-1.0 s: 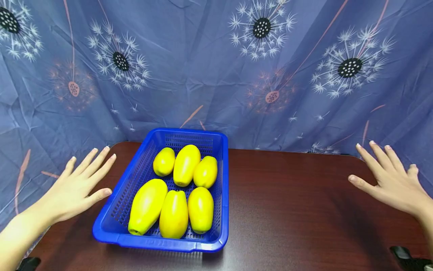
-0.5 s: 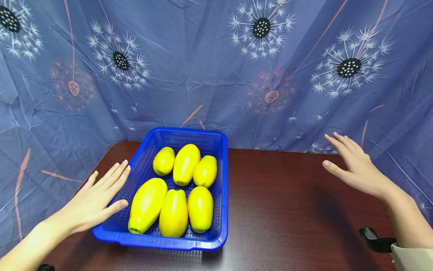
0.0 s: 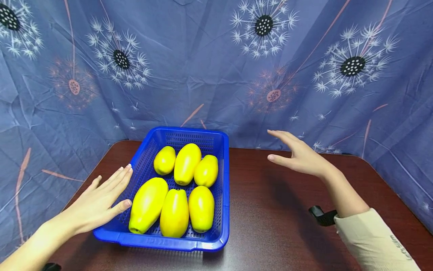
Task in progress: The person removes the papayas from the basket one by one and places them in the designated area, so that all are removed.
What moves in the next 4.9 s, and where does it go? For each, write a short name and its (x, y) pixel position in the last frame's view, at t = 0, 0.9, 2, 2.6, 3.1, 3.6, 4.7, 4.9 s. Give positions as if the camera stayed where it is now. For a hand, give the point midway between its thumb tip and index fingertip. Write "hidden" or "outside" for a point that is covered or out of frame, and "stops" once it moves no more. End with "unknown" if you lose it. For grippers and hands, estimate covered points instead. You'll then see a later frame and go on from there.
small yellow papaya: (206, 171) (206, 171) (202, 165) (211, 148) (219, 147) (229, 148) (253, 148) (257, 149)
right hand: (272, 145) (210, 159) (201, 160) (213, 144) (224, 142) (234, 142) (260, 145) (264, 147)

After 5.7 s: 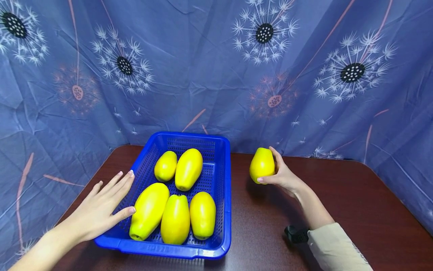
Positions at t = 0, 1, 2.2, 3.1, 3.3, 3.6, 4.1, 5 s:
right hand: (269, 162) (258, 165) (263, 164) (262, 166) (262, 166) (263, 166) (267, 164) (246, 134)

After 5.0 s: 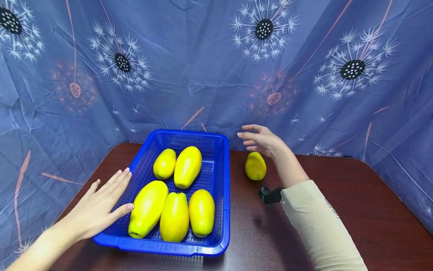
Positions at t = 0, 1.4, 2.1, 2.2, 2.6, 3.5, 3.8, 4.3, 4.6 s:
large yellow papaya: (187, 167) (187, 167) (187, 167) (187, 167) (187, 167) (184, 161) (183, 155) (186, 142) (190, 137)
right hand: (245, 131) (201, 148) (198, 147) (199, 150) (196, 156) (192, 150) (191, 147) (198, 131) (202, 125)

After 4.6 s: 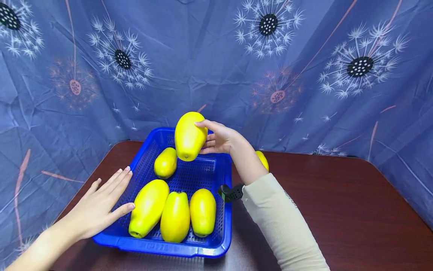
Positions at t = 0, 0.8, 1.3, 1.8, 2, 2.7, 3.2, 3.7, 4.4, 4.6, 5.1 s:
large yellow papaya: (191, 136) (220, 134) (248, 136) (271, 143) (279, 146) (289, 156) (288, 165) (284, 169) (284, 164) (284, 164) (280, 163)
right hand: (203, 124) (234, 120) (263, 124) (284, 131) (291, 135) (301, 147) (298, 156) (292, 159) (294, 155) stops

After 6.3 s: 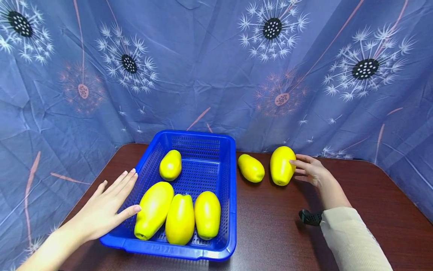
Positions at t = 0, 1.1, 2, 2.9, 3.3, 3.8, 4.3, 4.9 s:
small yellow papaya: (170, 166) (170, 166) (170, 166) (170, 166) (170, 166) (169, 166) (167, 166) (163, 153)
right hand: (297, 157) (275, 130) (205, 132) (183, 149) (184, 155) (178, 161) (173, 162) (171, 148)

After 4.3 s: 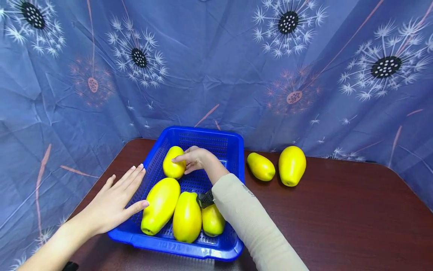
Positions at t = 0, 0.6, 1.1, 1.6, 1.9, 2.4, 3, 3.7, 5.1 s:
small yellow papaya: (175, 163) (171, 149) (179, 135) (200, 125) (218, 124) (261, 123) (299, 139) (322, 155) (324, 176)
right hand: (180, 159) (179, 144) (187, 129) (209, 119) (227, 118) (269, 116) (308, 133) (334, 150) (333, 171)

